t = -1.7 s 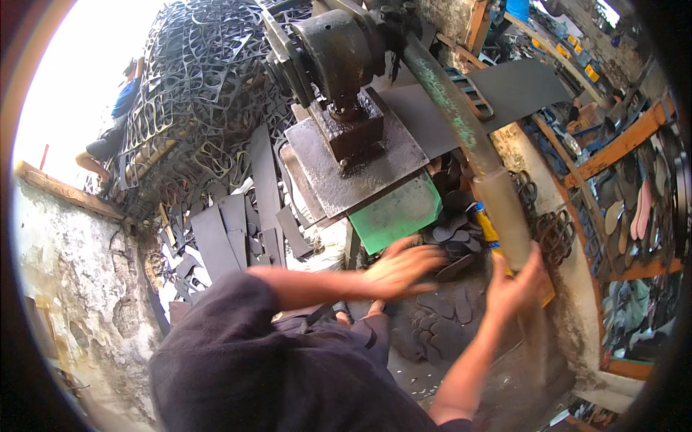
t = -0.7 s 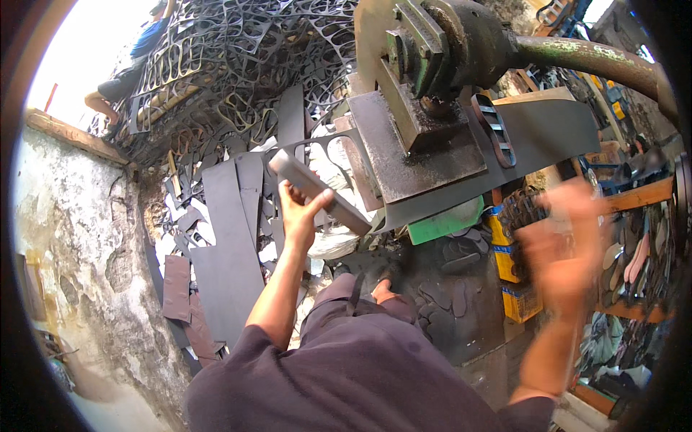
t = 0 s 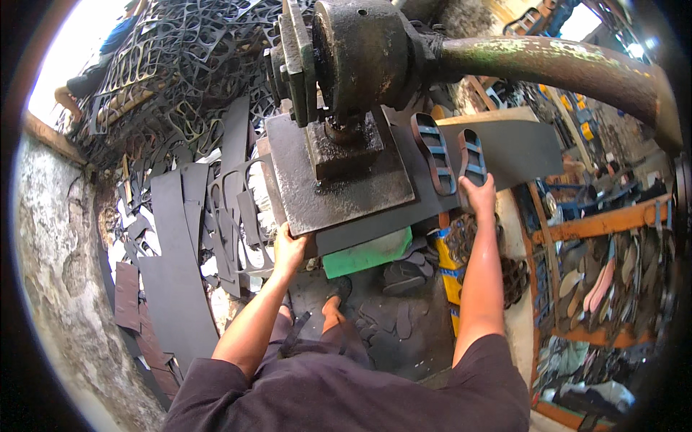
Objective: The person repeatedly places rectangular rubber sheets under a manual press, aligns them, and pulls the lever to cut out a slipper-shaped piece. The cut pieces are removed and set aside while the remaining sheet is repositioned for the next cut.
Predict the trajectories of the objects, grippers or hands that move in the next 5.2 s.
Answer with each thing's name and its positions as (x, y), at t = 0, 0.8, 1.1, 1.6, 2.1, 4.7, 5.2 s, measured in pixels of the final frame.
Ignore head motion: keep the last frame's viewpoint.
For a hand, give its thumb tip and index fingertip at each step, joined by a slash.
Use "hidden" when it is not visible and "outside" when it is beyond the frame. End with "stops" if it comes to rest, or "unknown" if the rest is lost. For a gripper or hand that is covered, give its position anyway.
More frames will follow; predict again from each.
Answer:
long dark rubber sheet: (422, 205) (364, 234) (342, 243) (346, 242) (378, 224) (391, 220) (391, 220)
sole-shaped cutting die with blue bars: (471, 162) (440, 161) stops
sole-shaped cutting die with blue bars: (434, 153) (265, 239) (279, 229) (283, 238) (306, 226) (252, 225) (338, 279)
left hand: (305, 234)/(293, 224) (263, 231)/(268, 225) (266, 233)/(271, 225) (268, 236)/(267, 223) (284, 211)/(284, 201) (276, 225)/(244, 211) (342, 308)/(328, 259)
right hand: (453, 178)/(483, 170) (286, 285)/(298, 269) (281, 266)/(293, 254) (303, 288)/(315, 261) (344, 265)/(354, 240) unknown

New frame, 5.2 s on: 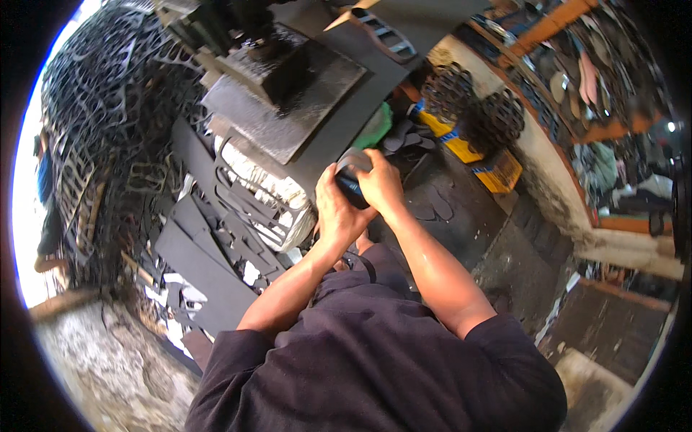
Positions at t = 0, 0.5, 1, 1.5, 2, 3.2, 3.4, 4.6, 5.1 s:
press lever arm: outside outside outside outside outside outside outside (364, 50) outside
long dark rubber sheet: (362, 103) (362, 103) (361, 109) (372, 120) (369, 126) (377, 102) (371, 56) (337, 36) (350, 36)
sole-shaped cutting die with blue bars: (383, 35) (383, 35) (383, 35) (383, 35) (275, 183) (331, 151) hidden hidden hidden
sole-shaped cutting die with blue bars: (353, 178) (318, 203) (391, 68) (392, 34) (370, 26) stops
cut rubber sole piece: (350, 186) (420, 167) hidden hidden hidden hidden hidden hidden hidden
left hand: (374, 203)/(332, 164) (340, 225)/(292, 187) (308, 169)/(273, 170) (289, 178)/(280, 181) (286, 200)/(289, 195) (276, 166)/(275, 166) (249, 171)/(252, 170) (405, 113)/(410, 98) (299, 169)/(290, 157)
right hand: (350, 170)/(365, 151) (437, 192)/(434, 194) (394, 109)/(419, 86) (393, 54)/(401, 51) (307, 224)/(313, 196) (357, 146)/(360, 122) (353, 118)/(362, 99) (391, 142)/(415, 121) unknown

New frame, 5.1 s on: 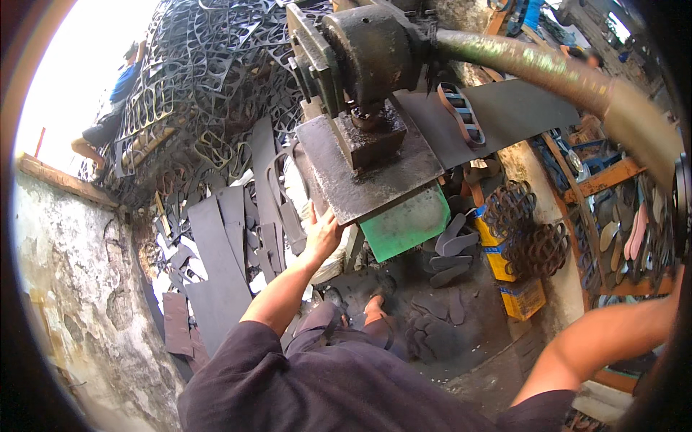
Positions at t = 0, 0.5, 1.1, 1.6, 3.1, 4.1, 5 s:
press lever arm: (469, 106) (516, 12) (499, 21) (481, 30) stops
long dark rubber sheet: (438, 130) (417, 203) (417, 203) (417, 203) (395, 230) (410, 217) (443, 140)
sole-shaped cutting die with blue bars: hidden (319, 212) (347, 245) (366, 299) (453, 128) stops
sole-shaped cutting die with blue bars: (462, 113) (462, 113) (462, 113) (462, 113) (416, 178) (340, 225) hidden
cut rubber sole piece: hidden hidden (339, 253) (386, 313) hidden hidden hidden
left hand: (345, 227)/(342, 214) (323, 189)/(308, 192) (354, 277)/(339, 216) (359, 315)/(381, 284) (321, 235)/(318, 236) (318, 228)/(314, 216) (286, 202)/(293, 200)

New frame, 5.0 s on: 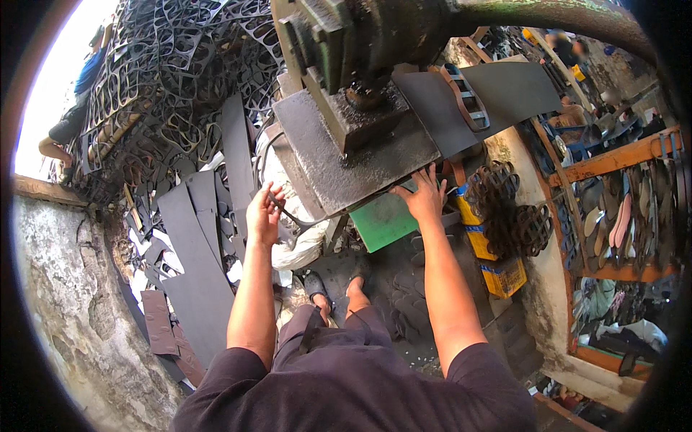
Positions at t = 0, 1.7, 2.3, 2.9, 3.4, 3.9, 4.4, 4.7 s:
long dark rubber sheet: (438, 119) (436, 118) (406, 186) (406, 186) (413, 190) (410, 199) (408, 202) (402, 197)
sole-shaped cutting die with blue bars: (465, 97) (465, 97) (465, 97) (465, 97) (446, 113) (305, 220) (304, 218) (318, 212)
sole-shaped cutting die with blue bars: hidden hidden (311, 192) (459, 157) (466, 118) stops
left hand: (265, 186)/(272, 183) (316, 237)/(312, 228) (318, 184)/(282, 191) (329, 227)/(294, 208) (331, 214)/(312, 203) (308, 230)/(310, 225) (312, 229)/(314, 223) (314, 221)/(314, 215)

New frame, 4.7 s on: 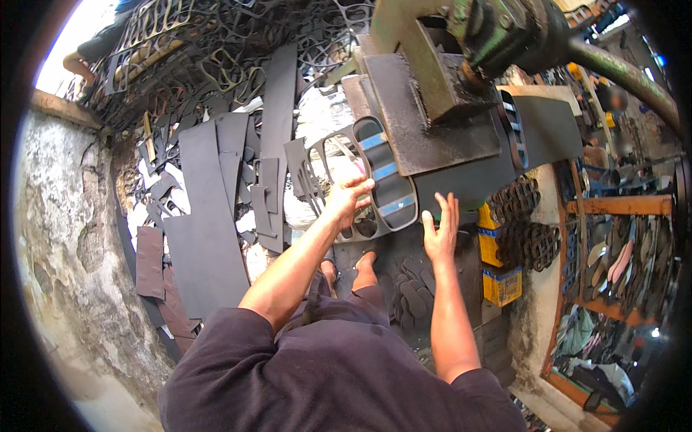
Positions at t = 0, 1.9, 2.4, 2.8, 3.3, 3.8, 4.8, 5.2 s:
press lever arm: (633, 81) (512, 150) (555, 128) (592, 108) (635, 82) stops
long dark rubber sheet: (454, 181) (503, 116) (518, 122) (546, 169) (546, 169) (502, 168) (458, 186) (456, 185)
sole-shaped cutting die with blue bars: (385, 173) hidden hidden (358, 154) (464, 169) (527, 124) (526, 117) (526, 117)
sole-shaped cutting die with blue bars: (512, 130) (512, 130) (512, 130) (512, 130) (512, 130) (512, 130) (384, 165) (388, 169)
left hand: (371, 182)/(367, 177) (493, 252)/(514, 240) (357, 196)/(353, 190) (368, 144)/(344, 134) (447, 196)/(410, 152) (390, 176)/(379, 162) (362, 170)/(359, 163) (367, 171)/(358, 158)
right hand: (419, 213)/(434, 193) (507, 239)/(536, 243) unknown

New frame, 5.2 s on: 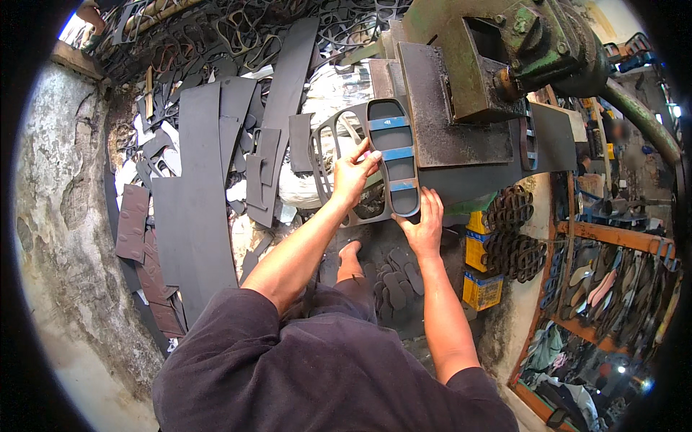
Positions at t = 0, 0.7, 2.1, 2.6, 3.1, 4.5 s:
press lever arm: (647, 124) (647, 124) (539, 175) (593, 163) (665, 144) (665, 144)
long dark rubber sheet: (465, 184) (519, 135) (525, 129) (532, 143) (550, 190) (550, 190)
sole-shaped cutting die with blue bars: (394, 157) hidden hidden hidden (396, 148) (522, 198)
left hand: (378, 155)/(369, 141) (355, 137)/(354, 142) (482, 255)/(502, 240) (365, 186)/(358, 178) (372, 149)/(322, 120) (459, 198)/(432, 159)
right hand: (396, 216)/(420, 190) (449, 182)/(468, 167) (510, 249)/(536, 253) unknown

